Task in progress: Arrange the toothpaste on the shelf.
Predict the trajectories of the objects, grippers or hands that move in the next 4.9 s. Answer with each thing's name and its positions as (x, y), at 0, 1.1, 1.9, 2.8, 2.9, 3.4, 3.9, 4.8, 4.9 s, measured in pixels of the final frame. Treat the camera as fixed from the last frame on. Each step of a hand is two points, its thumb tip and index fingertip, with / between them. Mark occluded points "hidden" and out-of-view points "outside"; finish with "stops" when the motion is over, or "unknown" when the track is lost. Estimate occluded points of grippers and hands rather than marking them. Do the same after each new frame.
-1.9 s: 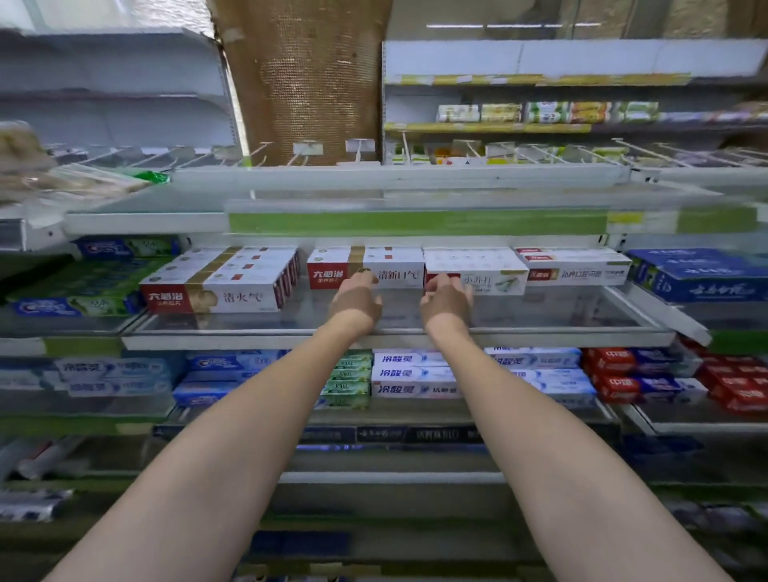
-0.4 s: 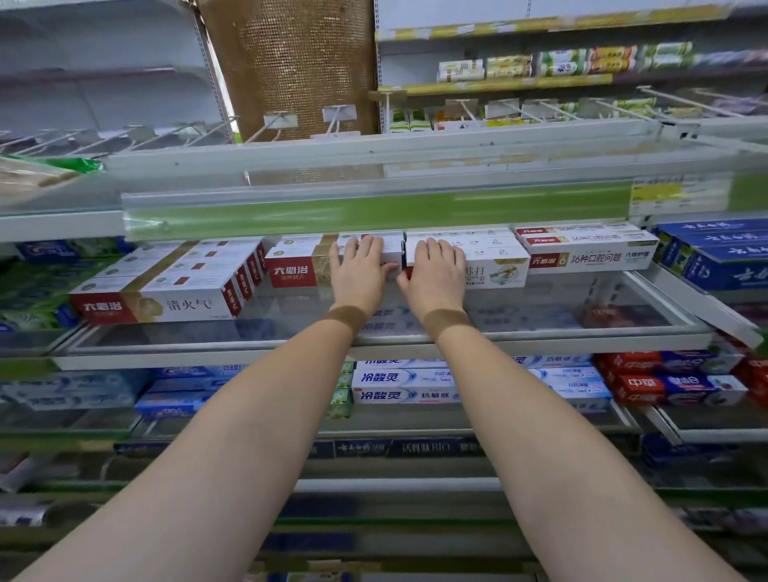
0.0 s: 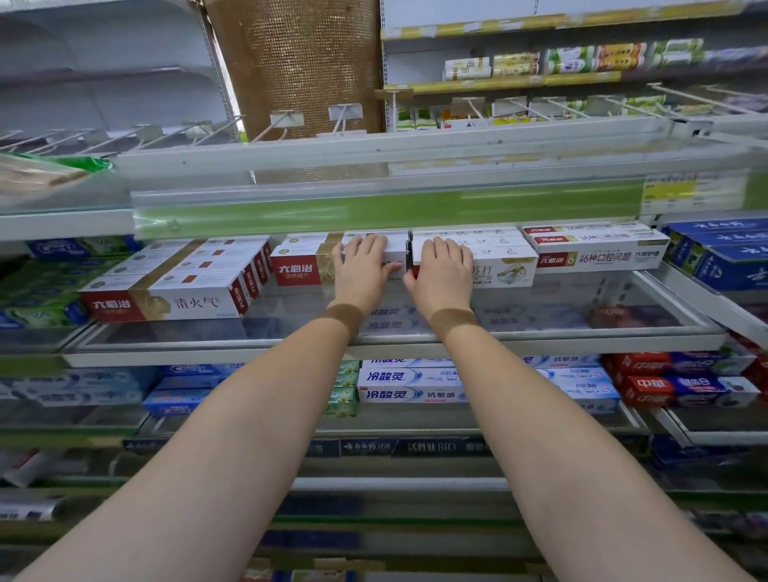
dark blue toothpaste boxes: (724, 252) (724, 252) (724, 252) (724, 252) (724, 252) (724, 252) outside outside outside
left hand: (396, 259)/(384, 243) (392, 258)/(385, 241) (394, 258)/(387, 240) (395, 251)/(401, 241) (418, 254)/(421, 247) (528, 281)/(532, 269) (691, 270)/(682, 259) (743, 247)/(697, 242) (728, 236)/(697, 240)
right hand: (410, 266)/(430, 247) (412, 268)/(430, 249) (411, 267)/(429, 249) (431, 269)/(444, 244) (452, 269)/(463, 248) (567, 303)/(587, 283) (742, 284)/(758, 260) outside outside

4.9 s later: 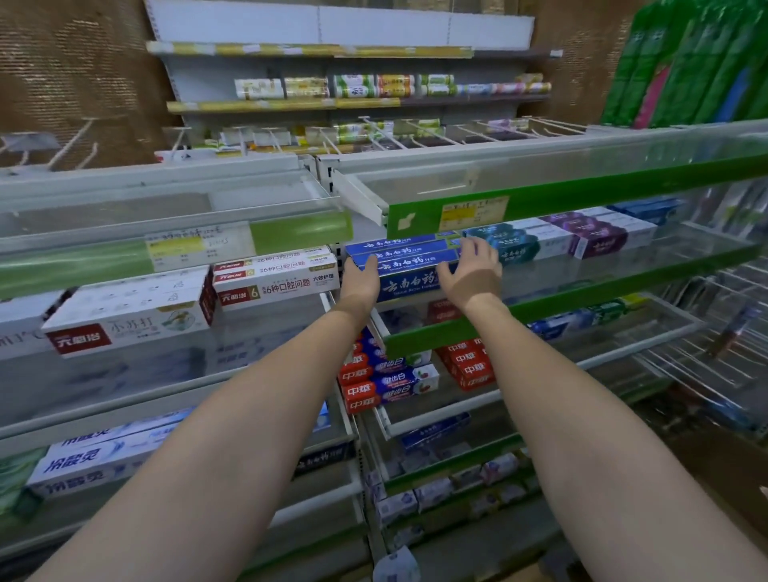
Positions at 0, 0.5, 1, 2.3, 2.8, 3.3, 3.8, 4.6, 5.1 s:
dark blue toothpaste boxes: (406, 264) (432, 263) (433, 262) (419, 264) (416, 264) (426, 262) (407, 266) stops
left hand: (373, 256)/(365, 259) (366, 257)/(361, 253) (358, 258)/(367, 259) (363, 257)/(369, 260) (353, 250)/(358, 268) (393, 254)/(384, 245) (506, 252)/(504, 252) (558, 231)/(537, 219) (558, 232)/(534, 228)
right hand: (444, 259)/(463, 242) (460, 241)/(460, 232) (458, 241)/(457, 234) (462, 243)/(455, 237) (464, 239)/(459, 240) (468, 250)/(473, 255) (555, 267)/(549, 264) (569, 241)/(570, 226) (567, 246)/(568, 218)

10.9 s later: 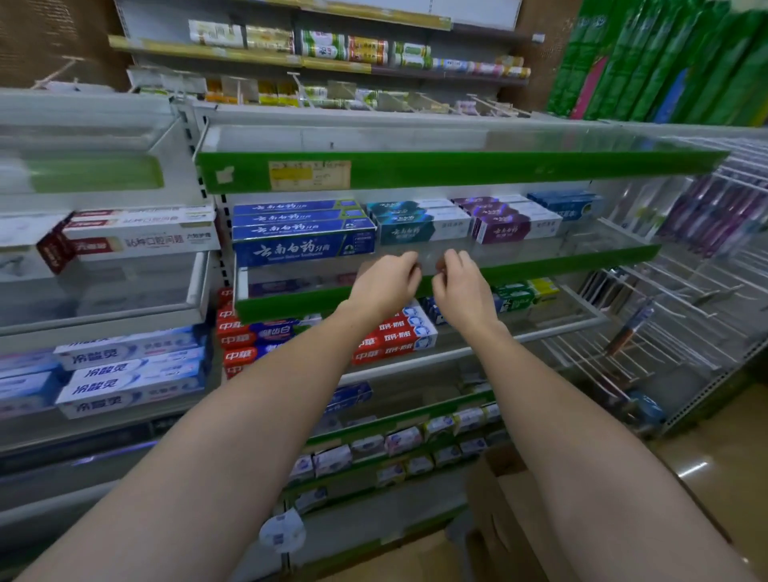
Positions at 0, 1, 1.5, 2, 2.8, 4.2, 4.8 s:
left hand: (417, 266)/(411, 275) (372, 367)/(368, 344) (375, 361)/(348, 323) (389, 346)/(353, 332) (365, 356)/(348, 336) (258, 364)/(235, 345) (267, 365)/(237, 333)
right hand: (440, 271)/(442, 267) (420, 368)/(425, 348) (413, 349)/(426, 317) (407, 348)/(417, 316) (407, 347)/(420, 312) (287, 369)/(316, 336) (283, 356)/(312, 336)

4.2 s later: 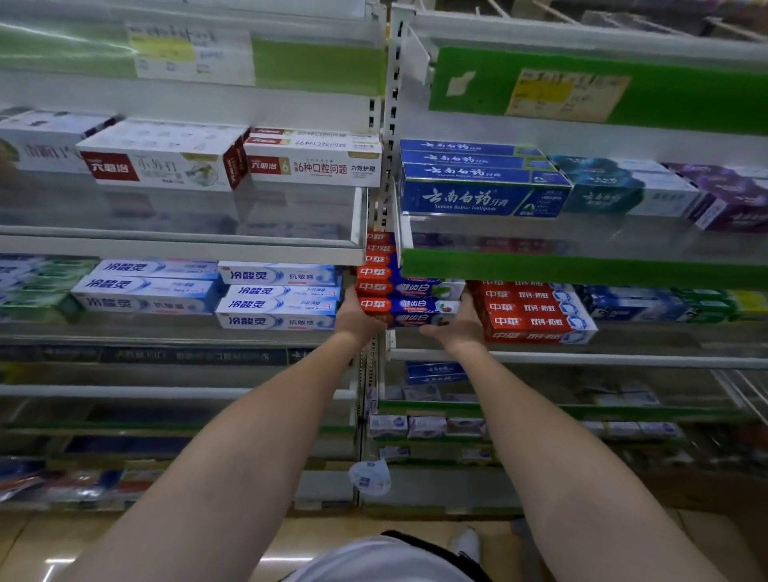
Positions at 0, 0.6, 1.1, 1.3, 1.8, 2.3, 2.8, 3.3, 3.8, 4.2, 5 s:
left hand: (390, 317)/(368, 292) (400, 320)/(372, 280) (407, 315)/(373, 277) (408, 312)/(374, 278) (405, 312)/(372, 277) (406, 312)/(375, 280) (405, 314)/(376, 279) (406, 313)/(375, 281) (402, 313)/(373, 279) (402, 316)/(374, 284) (377, 304)/(372, 290)
right hand: (415, 329)/(448, 300) (415, 315)/(447, 300) (417, 318)/(447, 300) (417, 318)/(438, 304) (418, 318)/(440, 305) (417, 320)/(432, 309) (418, 319)/(436, 310) (416, 318)/(434, 309) (418, 315)/(444, 303) (423, 319)/(454, 295) (438, 319)/(449, 297)

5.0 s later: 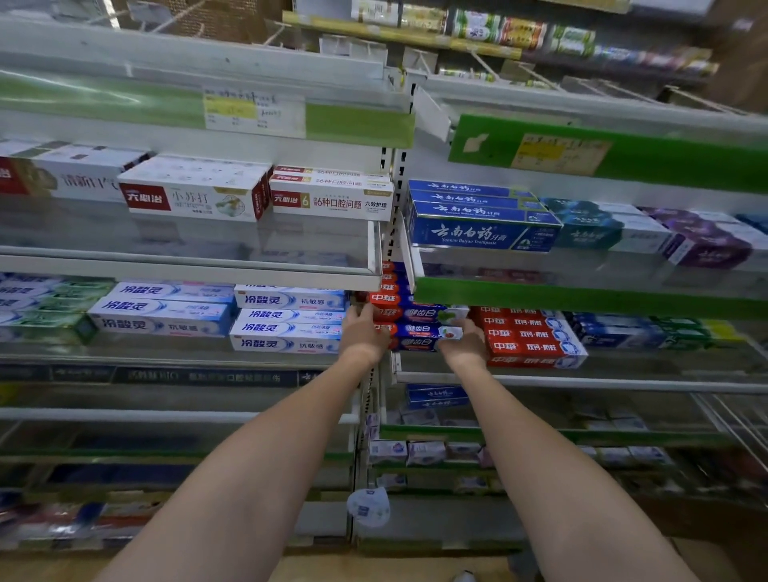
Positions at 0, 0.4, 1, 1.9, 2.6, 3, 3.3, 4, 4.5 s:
left hand: (385, 328)/(380, 315) (382, 325)/(373, 315) (370, 328)/(370, 329) (284, 344)/(276, 328) (297, 340)/(239, 312) (287, 340)/(242, 312) (283, 341)/(253, 312) (283, 343)/(248, 310) (277, 344)/(249, 312)
right hand: (441, 343)/(451, 323) (438, 344)/(455, 325) (450, 346)/(453, 341) (337, 339)/(333, 319) (319, 347)/(343, 309) (318, 346)/(342, 307) (317, 347)/(341, 308) (317, 350)/(338, 310) (311, 350)/(335, 309)

